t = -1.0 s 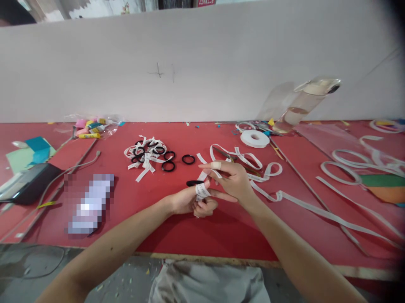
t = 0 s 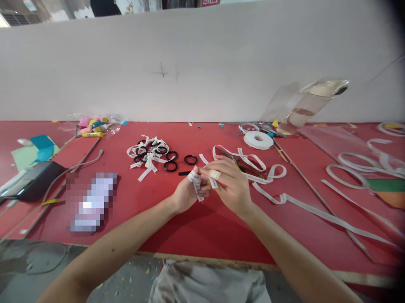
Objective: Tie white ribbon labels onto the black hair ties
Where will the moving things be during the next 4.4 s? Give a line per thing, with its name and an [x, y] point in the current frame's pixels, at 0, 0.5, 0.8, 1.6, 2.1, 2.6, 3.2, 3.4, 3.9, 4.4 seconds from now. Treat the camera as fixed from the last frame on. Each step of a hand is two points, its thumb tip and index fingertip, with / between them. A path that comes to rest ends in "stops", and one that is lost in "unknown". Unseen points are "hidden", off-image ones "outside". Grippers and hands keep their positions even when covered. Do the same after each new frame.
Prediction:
white printed ribbon label: [196, 181] [192, 178] [191, 175] [191, 174] [193, 176] [192, 174] [196, 178] [195, 176] stops
black hair tie: [185, 173] [184, 162] [180, 164] [180, 168] [182, 168] [181, 166] [187, 165] [188, 165] [189, 165] [190, 161]
left hand: [199, 163]/[203, 183] [191, 157]/[212, 161] [189, 158]/[210, 161] [191, 159]/[207, 158] [193, 161]/[210, 167] [192, 161]/[209, 162] [203, 164]/[206, 180] [202, 163]/[207, 178] [204, 165]/[206, 180] [200, 164]/[208, 173]
right hand: [206, 175]/[194, 172] [204, 182]/[191, 181] [198, 180]/[190, 177] [196, 177]/[193, 178] [195, 179]/[195, 179] [196, 178]/[194, 178] [203, 183]/[207, 184] [201, 180]/[202, 181] [203, 183]/[204, 181] [202, 179]/[203, 187]

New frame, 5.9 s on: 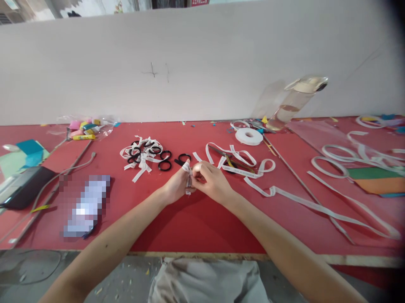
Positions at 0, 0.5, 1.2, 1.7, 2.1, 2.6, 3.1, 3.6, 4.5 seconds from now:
white printed ribbon label: [188, 172] [188, 171] [189, 171] [191, 176] [193, 185] [189, 175] [178, 166] [183, 168] [194, 171]
black hair tie: [180, 162] [179, 161] [182, 160] [185, 169] stops
left hand: [192, 158]/[196, 176] [192, 158]/[195, 175] [194, 159]/[203, 175] [196, 165]/[216, 185] [201, 172]/[222, 205] [193, 163]/[219, 180] [177, 154]/[199, 156] [182, 157]/[203, 159] [194, 166]/[200, 178]
right hand: [196, 175]/[196, 179] [194, 176]/[194, 176] [200, 166]/[200, 166] [204, 161]/[196, 163] [192, 183]/[186, 180] [211, 159]/[198, 164] [187, 176]/[188, 173] [194, 173]/[193, 176] [198, 171]/[198, 173]

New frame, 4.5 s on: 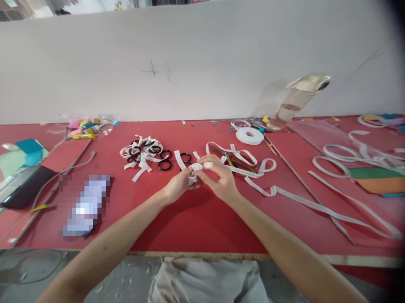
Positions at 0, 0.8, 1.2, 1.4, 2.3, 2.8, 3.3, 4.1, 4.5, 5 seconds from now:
white printed ribbon label: [194, 170] [210, 167] [200, 170] [202, 181] [206, 179] [194, 180] [199, 192] [193, 192] [194, 185] [186, 181]
left hand: [194, 165]/[200, 177] [194, 164]/[204, 179] [179, 155]/[189, 149] [186, 158]/[195, 162] [206, 183]/[214, 198] [196, 168]/[213, 183] [213, 205]/[228, 211] [218, 203]/[225, 210] [212, 194]/[224, 203] [195, 165]/[217, 185]
right hand: [198, 171]/[198, 172] [229, 146]/[233, 158] [205, 171]/[206, 176] [206, 171]/[205, 176] [213, 158]/[208, 166] [201, 173]/[188, 168] [197, 178]/[185, 173] [193, 181]/[186, 181] [195, 172]/[200, 181] [195, 177]/[195, 183]

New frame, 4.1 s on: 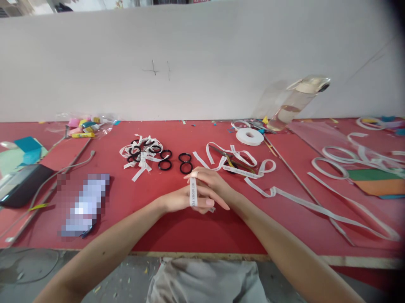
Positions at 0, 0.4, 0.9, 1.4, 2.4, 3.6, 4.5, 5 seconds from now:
white printed ribbon label: [193, 192] [195, 185] [186, 181] [182, 177] [177, 174] [184, 196] [184, 176] [183, 172]
left hand: [218, 204]/[225, 210] [213, 194]/[224, 204] [195, 165]/[217, 186] [187, 159]/[211, 166] [181, 157]/[208, 162] [207, 191]/[229, 223] [193, 166]/[203, 159] [195, 164]/[194, 152]
right hand: [193, 181]/[186, 182] [195, 173]/[200, 182] [195, 177]/[195, 183] [195, 173]/[196, 181] [206, 158]/[207, 166] [190, 188]/[182, 190] [195, 172]/[197, 178] [189, 178]/[192, 184]

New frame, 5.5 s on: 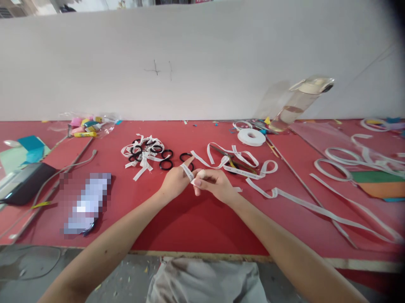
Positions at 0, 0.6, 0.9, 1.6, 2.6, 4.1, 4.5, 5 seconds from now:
white printed ribbon label: [189, 173] [194, 182] [197, 186] [193, 189] [184, 172] stops
right hand: [194, 181]/[198, 189] [198, 177]/[202, 182] [198, 176]/[200, 181] [194, 179]/[185, 179] [195, 176]/[194, 179] [186, 189]/[179, 184] [188, 186]/[179, 178] [213, 170]/[208, 174]

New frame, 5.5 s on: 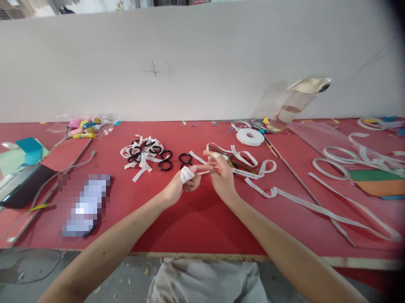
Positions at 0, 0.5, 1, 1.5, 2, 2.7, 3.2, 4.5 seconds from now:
white printed ribbon label: [187, 174] [184, 171] [188, 169] [190, 173] [195, 183] [196, 195] [190, 186] [183, 168]
left hand: [198, 166]/[213, 173] [191, 167]/[193, 166] [192, 167]/[200, 163] [196, 168]/[208, 169] [211, 187]/[215, 187] [207, 215]/[211, 199] [205, 199]/[205, 167] [191, 163]/[180, 150]
right hand: [210, 162]/[204, 155] [186, 182]/[188, 170] [192, 175]/[194, 170] [210, 161]/[207, 159] [197, 180]/[190, 175] [194, 179]/[190, 181] [193, 175]/[194, 180] [191, 177]/[190, 185]

